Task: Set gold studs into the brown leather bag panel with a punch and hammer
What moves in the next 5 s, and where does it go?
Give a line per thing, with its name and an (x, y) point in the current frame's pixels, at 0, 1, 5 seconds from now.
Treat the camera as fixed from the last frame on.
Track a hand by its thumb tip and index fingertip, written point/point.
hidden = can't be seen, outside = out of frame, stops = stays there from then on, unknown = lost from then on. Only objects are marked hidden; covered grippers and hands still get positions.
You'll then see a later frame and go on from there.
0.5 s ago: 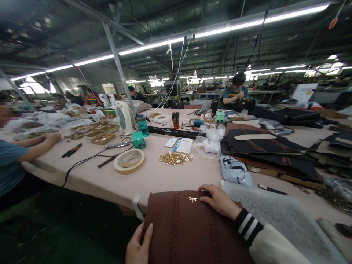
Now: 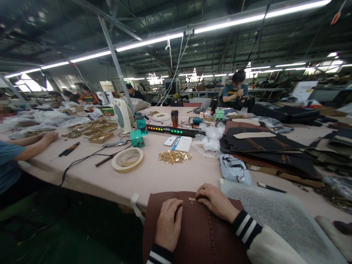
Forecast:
left hand: (180, 208)/(183, 204) (185, 201)/(188, 200) unknown

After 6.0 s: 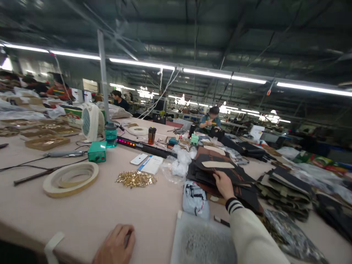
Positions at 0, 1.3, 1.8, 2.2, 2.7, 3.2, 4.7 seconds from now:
brown leather bag panel with black backing: (221, 170) outside outside outside outside outside outside
black and silver metal punch: (222, 221) (222, 221) (222, 221) (222, 221) (226, 224) (226, 219) outside

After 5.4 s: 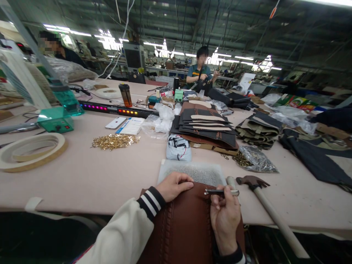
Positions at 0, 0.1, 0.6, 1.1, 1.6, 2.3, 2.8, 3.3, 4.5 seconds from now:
black and silver metal punch: (221, 193) (220, 193) (214, 194) (212, 193) (210, 193) (207, 193) (205, 198) (202, 201) (197, 190)
left hand: (196, 185)/(194, 189) (196, 185)/(194, 189) (196, 185)/(193, 189) (195, 185)/(194, 188) (195, 184)/(194, 188) (194, 182)/(191, 186) (195, 184)/(192, 188) (194, 186)/(193, 189) (191, 199)/(197, 197)
right hand: (227, 188)/(225, 188) (225, 188)/(225, 188) (219, 190)/(221, 189) (217, 189)/(219, 189) (215, 190)/(217, 189) (211, 190)/(214, 191) (209, 195)/(214, 197) (201, 197)/(203, 199) (194, 191)/(195, 196)

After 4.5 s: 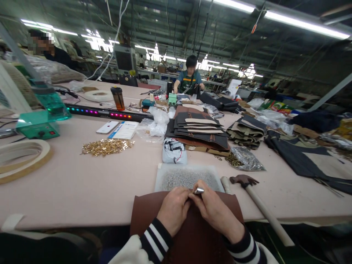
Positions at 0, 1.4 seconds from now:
brown leather bag panel with black backing: (190, 231) (193, 224)
claw hammer: (259, 203) (251, 199)
right hand: (193, 193)/(194, 198) (244, 206)/(234, 177)

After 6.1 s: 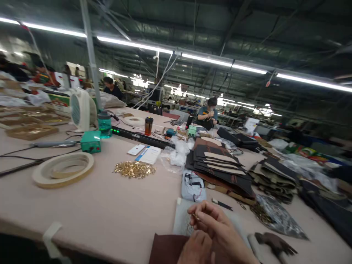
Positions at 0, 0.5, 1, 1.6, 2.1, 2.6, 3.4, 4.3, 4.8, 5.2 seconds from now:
brown leather bag panel with black backing: (172, 252) outside outside outside outside outside outside outside outside outside
gold dragonfly stud: (196, 216) (217, 250) (220, 253) (226, 258) outside outside outside outside stops
left hand: (219, 259)/(222, 242) (213, 251)/(218, 241) (219, 256)/(224, 258) outside/(214, 238) outside/(204, 252) outside/(205, 252) outside/(206, 252) outside/(207, 253) (212, 260)/(208, 252) (213, 261)/(208, 252)
right hand: (200, 213)/(196, 217) (223, 258)/(223, 260) (224, 261)/(222, 251) outside/(230, 262) outside outside outside outside outside/(222, 263) (224, 262)/(223, 243)

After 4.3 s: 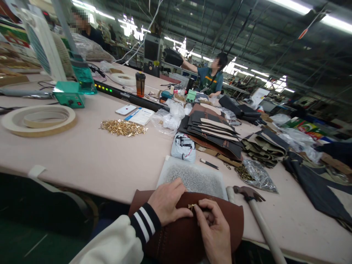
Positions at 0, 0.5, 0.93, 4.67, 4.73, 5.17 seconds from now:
left hand: (193, 216)/(185, 197) (188, 201)/(186, 196) (189, 202)/(186, 196) unknown
right hand: (198, 208)/(199, 206) (196, 205)/(197, 204) (199, 204)/(201, 191) (179, 147)/(177, 144) (180, 146)/(177, 143) (180, 141)/(180, 144)

